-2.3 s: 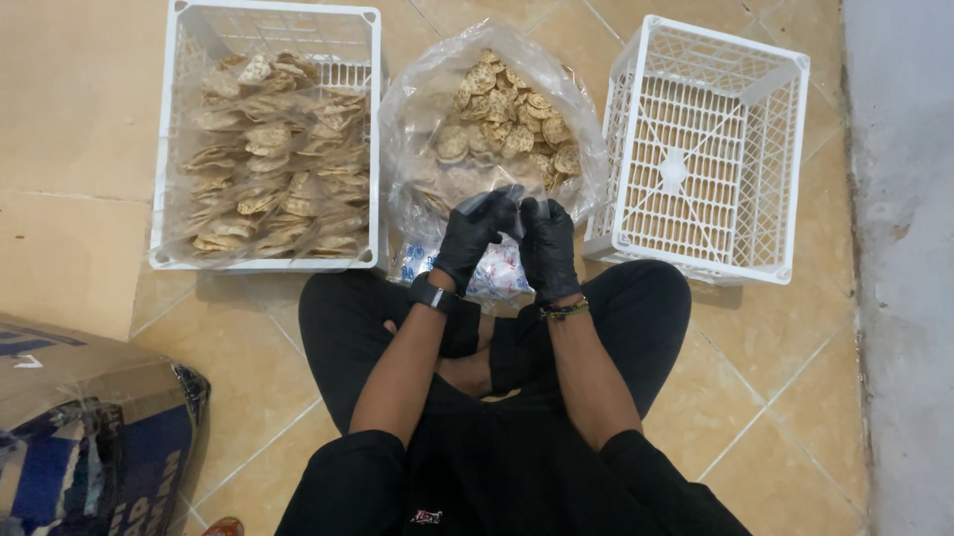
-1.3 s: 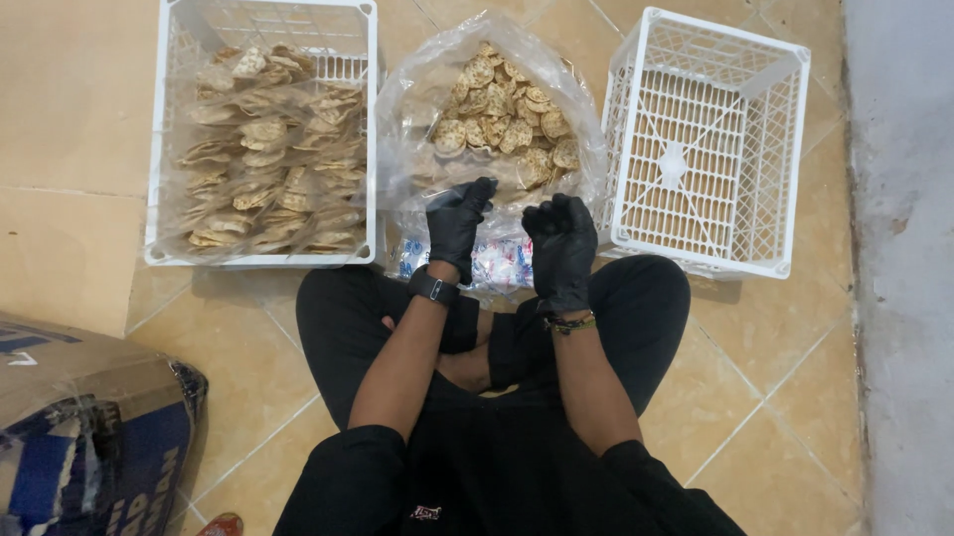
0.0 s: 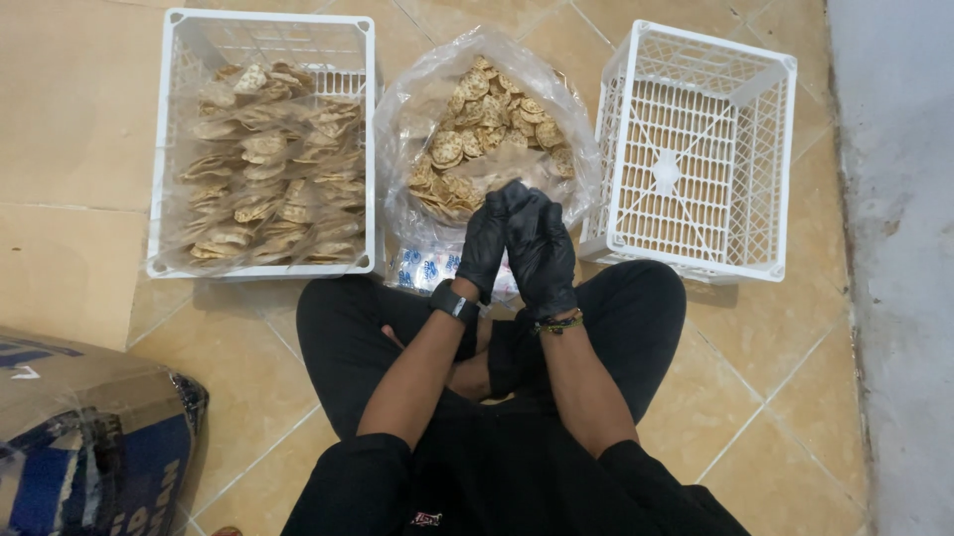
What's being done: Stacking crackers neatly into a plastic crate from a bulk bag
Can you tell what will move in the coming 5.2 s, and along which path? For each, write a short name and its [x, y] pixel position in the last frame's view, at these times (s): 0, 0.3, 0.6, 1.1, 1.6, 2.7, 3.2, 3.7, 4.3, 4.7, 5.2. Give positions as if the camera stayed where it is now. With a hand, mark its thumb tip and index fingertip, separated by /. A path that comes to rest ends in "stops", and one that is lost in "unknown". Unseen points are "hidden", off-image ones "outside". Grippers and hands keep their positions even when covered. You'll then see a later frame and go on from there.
small clear plastic bag: [504, 176] [513, 176] [505, 188] [497, 199] [489, 198] [479, 197] [470, 203] [461, 205] [464, 217] [446, 237] [453, 236]
left hand: [509, 204]/[515, 188] [523, 203]/[523, 188] [513, 191]/[519, 210] [506, 217]/[509, 239] [510, 229]/[502, 207] [487, 203]/[489, 198] [473, 198]/[478, 197] [465, 214]/[469, 216] [462, 217]/[429, 209] [427, 201]/[457, 196] [441, 208]/[457, 203]
right hand: [551, 205]/[534, 189] [554, 197]/[536, 182] [551, 196]/[528, 185] [546, 198]/[523, 188] [535, 196]/[511, 188] [537, 200]/[501, 179] [521, 216]/[493, 185] [501, 216]/[475, 191] [466, 247]/[471, 199] [417, 282]/[420, 231] [434, 270]/[426, 238]

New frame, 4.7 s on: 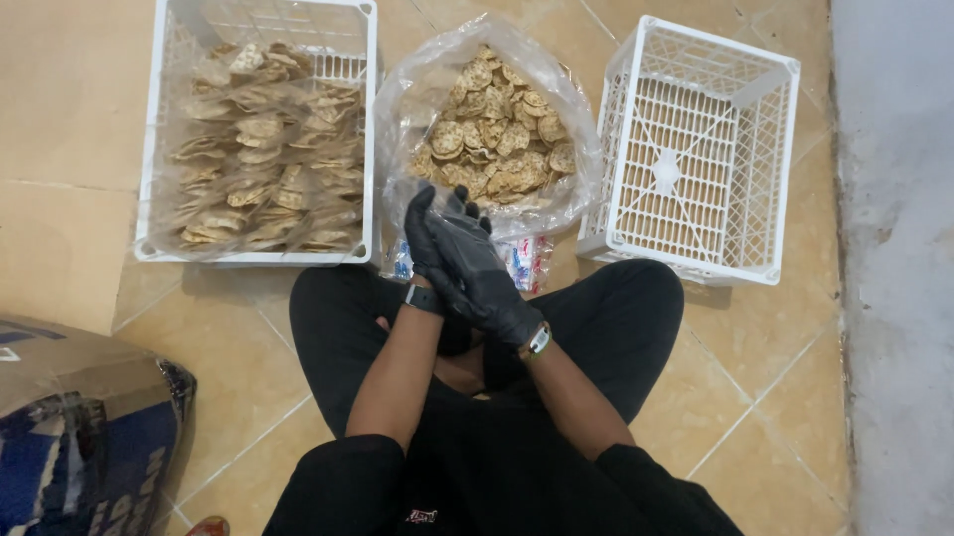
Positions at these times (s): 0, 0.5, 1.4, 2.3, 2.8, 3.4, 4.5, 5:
small clear plastic bag: [453, 228] [460, 227] [395, 194] [366, 178] [365, 179] [393, 175] [392, 189] [387, 184]
round speckled cracker: hidden hidden hidden [447, 145] [450, 144] [476, 157] [382, 183] [371, 173]
left hand: [435, 190]/[465, 187] [449, 199]/[465, 193] [362, 167]/[393, 172] [333, 152]/[365, 154] [334, 157]/[358, 160] [364, 145]/[390, 149] [366, 164]/[391, 172] [362, 160]/[384, 163]
right hand: [424, 272]/[429, 221] [442, 261]/[434, 228] [504, 208]/[503, 199] [443, 156]/[444, 148] [441, 161]/[449, 161] [487, 172]/[499, 158] [487, 190]/[493, 179] [435, 170]/[442, 147]

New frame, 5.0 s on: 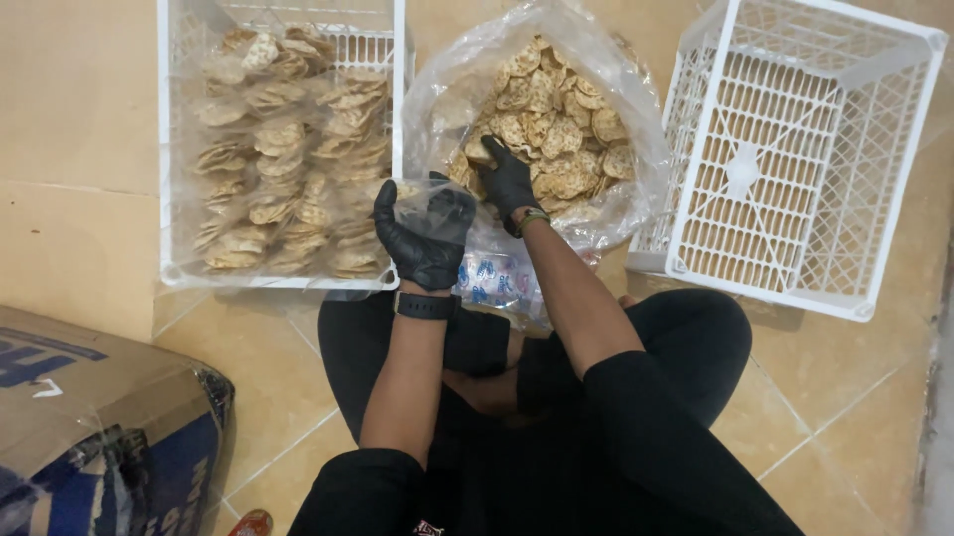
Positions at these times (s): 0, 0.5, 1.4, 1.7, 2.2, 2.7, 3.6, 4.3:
small clear plastic bag: [423, 205] [436, 208] [507, 253] [491, 243] [503, 233] [514, 240] [483, 240] [459, 217]
round speckled cracker: [481, 149] [529, 188] [505, 250] [481, 218] [487, 222] [498, 236] [475, 226] [454, 223]
left hand: [395, 180]/[420, 180] [414, 182]/[437, 184] [486, 214]/[503, 215] [440, 195]/[465, 191] [451, 193]/[475, 202] [461, 201]/[479, 194] [453, 203]/[476, 196] [424, 197]/[450, 191]
right hand: [475, 162]/[484, 134] [546, 197]/[554, 179] [520, 277]/[516, 260] [552, 286]/[544, 276] [516, 261]/[540, 234] [530, 255]/[541, 237] [500, 285]/[501, 274] [521, 132]/[526, 119]

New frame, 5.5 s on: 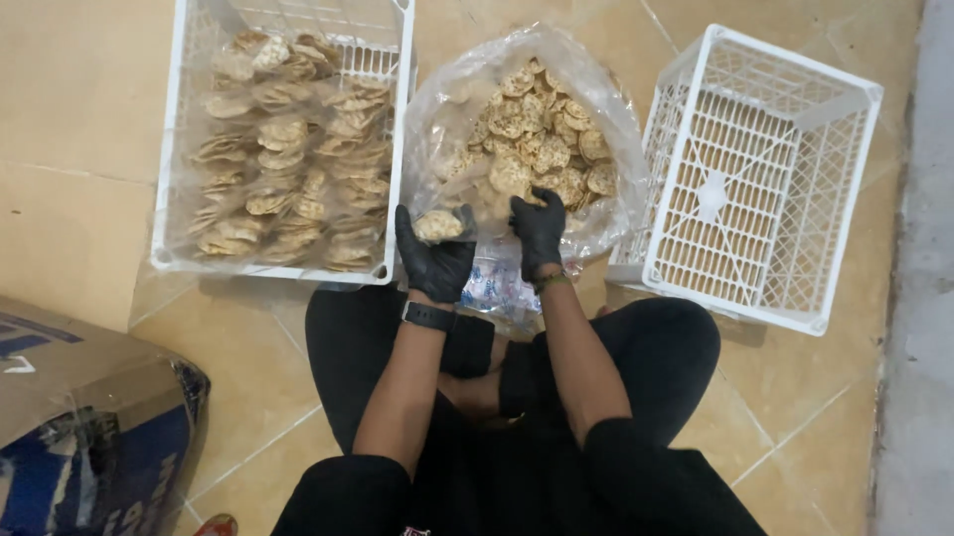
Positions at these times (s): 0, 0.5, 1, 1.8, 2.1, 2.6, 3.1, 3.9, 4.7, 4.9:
small clear plastic bag: [444, 220] [453, 225] [473, 238] [497, 258] [485, 255] [473, 238] [453, 231] [460, 219] [466, 224] [469, 225]
round speckled cracker: [438, 226] [440, 231] [454, 242] hidden hidden hidden hidden hidden hidden hidden
round speckled cracker: [511, 177] [543, 233] [536, 262] [486, 256] [465, 230] [453, 229] [428, 226] [442, 214] hidden hidden
left hand: [398, 198]/[434, 195] [398, 216]/[442, 201] [418, 219]/[459, 208] [459, 219]/[481, 213] [442, 216]/[468, 208] [414, 219]/[446, 205] [402, 214]/[433, 207] [414, 200]/[445, 191] [422, 201]/[453, 194] [432, 205]/[457, 194]
right hand: [511, 193]/[530, 186] [574, 258]/[575, 247] [558, 268]/[562, 272] [493, 286]/[492, 267] [488, 319]/[506, 302] [477, 318]/[488, 279] [568, 260]/[578, 267] [510, 189]/[514, 182] [505, 242]/[520, 243] [504, 242]/[510, 251]

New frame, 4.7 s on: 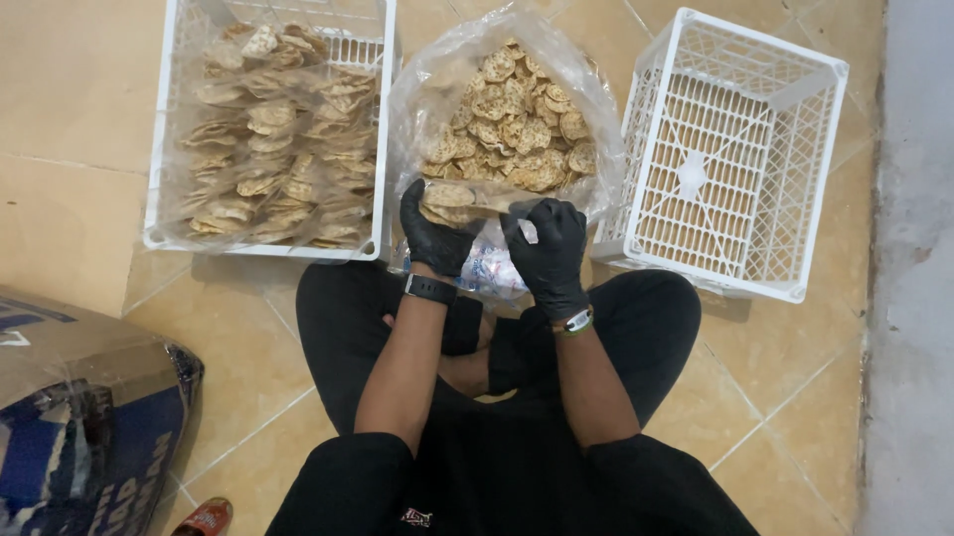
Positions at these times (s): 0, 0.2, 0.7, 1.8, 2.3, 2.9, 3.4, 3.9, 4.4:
small clear plastic bag: [465, 204] [467, 206] [470, 211] [482, 217] [464, 220] [443, 202] [430, 216] [434, 217] [436, 210]
round speckled cracker: [507, 201] [491, 199] [465, 201] [469, 205] [452, 210] [433, 200] [425, 215] stops
left hand: [421, 181]/[452, 175] [431, 185]/[455, 176] [434, 184]/[458, 173] [441, 187]/[464, 174] [420, 198]/[453, 190] [400, 200]/[433, 178] [397, 209]/[431, 186] [398, 213]/[430, 193] [394, 205]/[428, 186]
right hand: [504, 211]/[518, 211] [503, 212]/[509, 220] [473, 247]/[474, 213] [488, 239]/[492, 237] [483, 261]/[491, 255] [538, 218]/[540, 210] [531, 199]/[534, 185] [525, 201]/[524, 188] [511, 200]/[513, 184]

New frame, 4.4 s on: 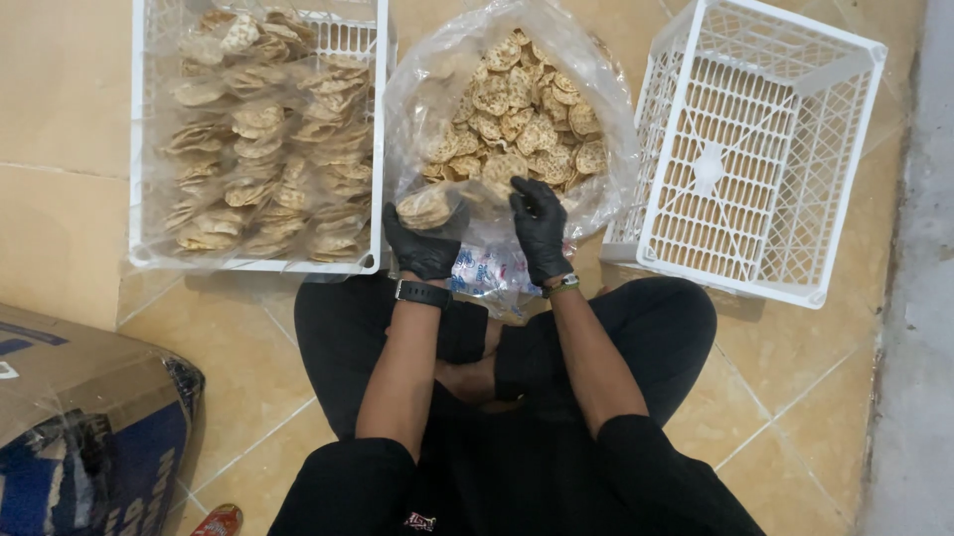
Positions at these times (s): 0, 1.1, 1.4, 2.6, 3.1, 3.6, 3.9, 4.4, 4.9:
small clear plastic bag: [432, 204] [449, 207] [447, 205] [446, 210] [460, 226] [435, 218] [443, 223] [448, 210] [464, 206]
round speckled cracker: [502, 176] [449, 215] [447, 215] [449, 218] hidden hidden hidden hidden hidden
round speckled cracker: hidden hidden hidden [528, 176] [462, 225] [437, 215] [444, 219] [452, 205] hidden
round speckled cracker: hidden hidden hidden hidden hidden hidden [471, 135] [515, 157] [478, 208]
left hand: [388, 199]/[424, 178] [430, 176]/[446, 176] [427, 177]/[442, 175] [431, 182]/[440, 181] [452, 191]/[463, 186] [441, 197]/[453, 196] [423, 194]/[436, 195] [431, 186]/[438, 185] [452, 177]/[447, 176]
right hand: [511, 193]/[514, 176] [509, 215]/[500, 205] [564, 164]/[572, 151] [544, 191]/[556, 184] [480, 247]/[480, 249] [519, 201]/[520, 191] [463, 141]/[473, 110] [521, 173]/[534, 166] [494, 219]/[496, 217]

